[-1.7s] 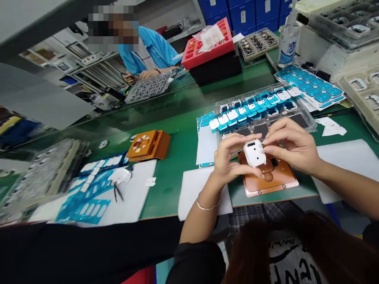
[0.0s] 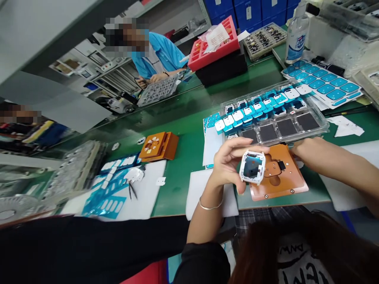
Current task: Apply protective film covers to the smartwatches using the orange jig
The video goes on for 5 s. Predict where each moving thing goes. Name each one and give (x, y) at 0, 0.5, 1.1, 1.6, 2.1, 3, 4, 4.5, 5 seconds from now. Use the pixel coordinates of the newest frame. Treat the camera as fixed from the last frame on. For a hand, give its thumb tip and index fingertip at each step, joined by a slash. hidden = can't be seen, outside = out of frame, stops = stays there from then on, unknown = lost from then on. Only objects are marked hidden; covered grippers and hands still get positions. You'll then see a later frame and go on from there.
white smartwatch case: (253, 166) (226, 168) (206, 166) (179, 143) (190, 147) (180, 124) stops
blue film strip with white covers: (261, 108) (261, 108) (261, 108) (261, 108) (261, 108) (253, 107) (261, 143) (263, 137) (262, 139)
left hand: (236, 203)/(249, 145) (203, 162)/(241, 158) (208, 140)/(231, 157) (186, 131)/(187, 133) (195, 142)/(190, 140) (226, 125)/(213, 115) (262, 153)/(254, 148) (248, 143)/(247, 138) (244, 147)/(241, 141)
right hand: (309, 155)/(302, 164) (304, 153)/(297, 160) (300, 153)/(295, 159) (297, 152)/(296, 156) (298, 153)/(296, 155) unknown

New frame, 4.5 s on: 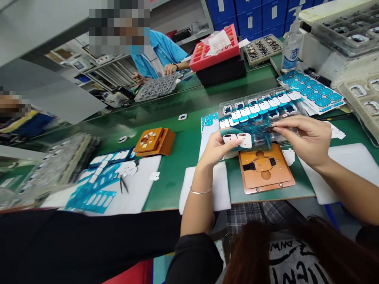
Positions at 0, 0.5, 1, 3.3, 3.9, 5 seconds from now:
white smartwatch case: (230, 139) (230, 139) (230, 139) (283, 132) (274, 136) (266, 164)
blue film strip with white covers: (256, 134) (255, 136) (241, 112) (234, 110) stops
left hand: (243, 140)/(242, 136) (238, 143)/(237, 138) (224, 121)/(212, 110) (268, 161)/(270, 148) (268, 186)/(268, 169) (241, 149)/(242, 151)
right hand: (276, 125)/(271, 129) (284, 124)/(274, 129) (261, 156)/(258, 159) (263, 147)/(261, 142) (272, 145)/(277, 136) (259, 175)/(261, 166)

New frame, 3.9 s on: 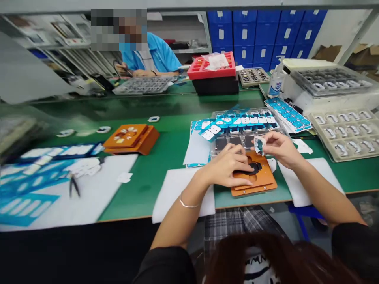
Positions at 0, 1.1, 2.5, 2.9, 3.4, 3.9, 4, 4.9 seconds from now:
white smartwatch case: (259, 145) (250, 168) (250, 159) (250, 167) stops
left hand: (253, 186)/(253, 173) (233, 150)/(233, 153) (243, 173)/(250, 137) (211, 126)/(224, 125) (225, 137)/(227, 131) (227, 137)/(228, 134) (227, 138)/(228, 135) (227, 139)/(229, 138)
right hand: (260, 148)/(263, 143) (246, 176)/(248, 168) (249, 165)/(249, 156) (249, 172)/(244, 165) (249, 173)/(244, 164) (249, 174)/(245, 165) stops

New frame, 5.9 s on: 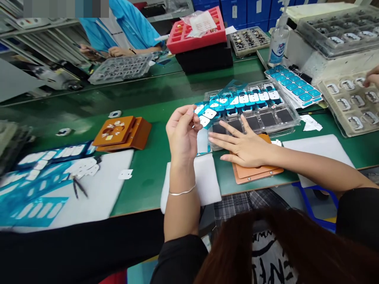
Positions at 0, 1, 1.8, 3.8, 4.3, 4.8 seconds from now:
white smartwatch case: hidden (254, 130) (254, 139) (160, 100) stops
blue film strip with white covers: (223, 102) (223, 102) (223, 102) (223, 102) (227, 108) (241, 120)
white backing paper: hidden (252, 138) (254, 148) (277, 148) hidden hidden
left hand: (195, 107)/(194, 110) (256, 162)/(248, 124) (259, 166)/(262, 134) (185, 115)/(189, 118) (217, 123)/(205, 128) (249, 138)/(240, 145)
right hand: (220, 159)/(206, 141) (259, 131)/(250, 130) (251, 141)/(255, 142) (273, 141)/(269, 139) (258, 130)/(255, 133) (246, 145)/(243, 128)

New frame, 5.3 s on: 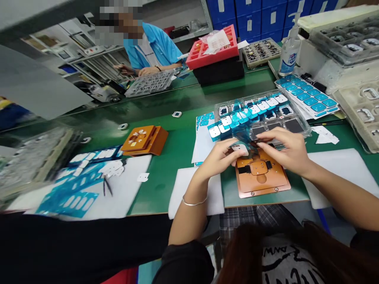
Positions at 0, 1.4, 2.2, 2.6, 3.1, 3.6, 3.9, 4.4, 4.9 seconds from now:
white smartwatch case: (286, 110) (286, 110) (267, 167) (263, 165) (257, 166) (258, 166) (258, 166) (252, 170) (256, 169)
blue film strip with white covers: (246, 136) (241, 118) stops
left hand: (251, 150)/(243, 157) (259, 175)/(263, 178) (250, 153)/(251, 149) (247, 150)/(248, 148) (246, 151)/(248, 149) (248, 152)/(249, 151) (247, 152)/(249, 151) (212, 130)/(214, 134) (194, 123)/(196, 128)
right hand: (260, 143)/(254, 139) (284, 118)/(285, 116) (259, 166)/(260, 156) (260, 172)/(259, 162) (255, 175)/(254, 164) (256, 174)/(253, 163) (257, 174)/(254, 163) (274, 165)/(246, 125) (228, 184)/(210, 165)

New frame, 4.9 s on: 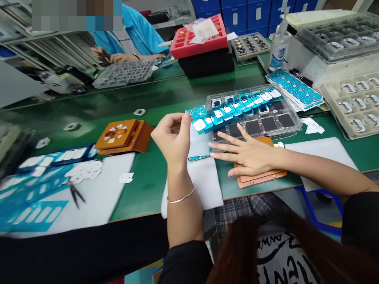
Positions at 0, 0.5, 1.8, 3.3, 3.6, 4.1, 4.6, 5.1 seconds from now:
white smartwatch case: (257, 154) (258, 155) (257, 142) (240, 135) (202, 117) (174, 133) (159, 113) (159, 113)
white backing paper: hidden hidden (255, 146) (279, 146) (278, 145) (278, 141) (278, 143) hidden
left hand: (188, 111)/(190, 117) (215, 118)/(215, 124) (259, 159)/(255, 140) (239, 162)/(234, 139) (201, 120)/(194, 116) (181, 134)/(171, 134) (185, 130)/(182, 130) (207, 120)/(202, 116)
right hand: (226, 174)/(207, 156) (254, 163)/(245, 142) (260, 142)/(257, 142) (279, 145)/(275, 146) (282, 146)/(279, 145) (278, 142)/(276, 139) (277, 141)/(278, 139) (271, 129)/(271, 132)

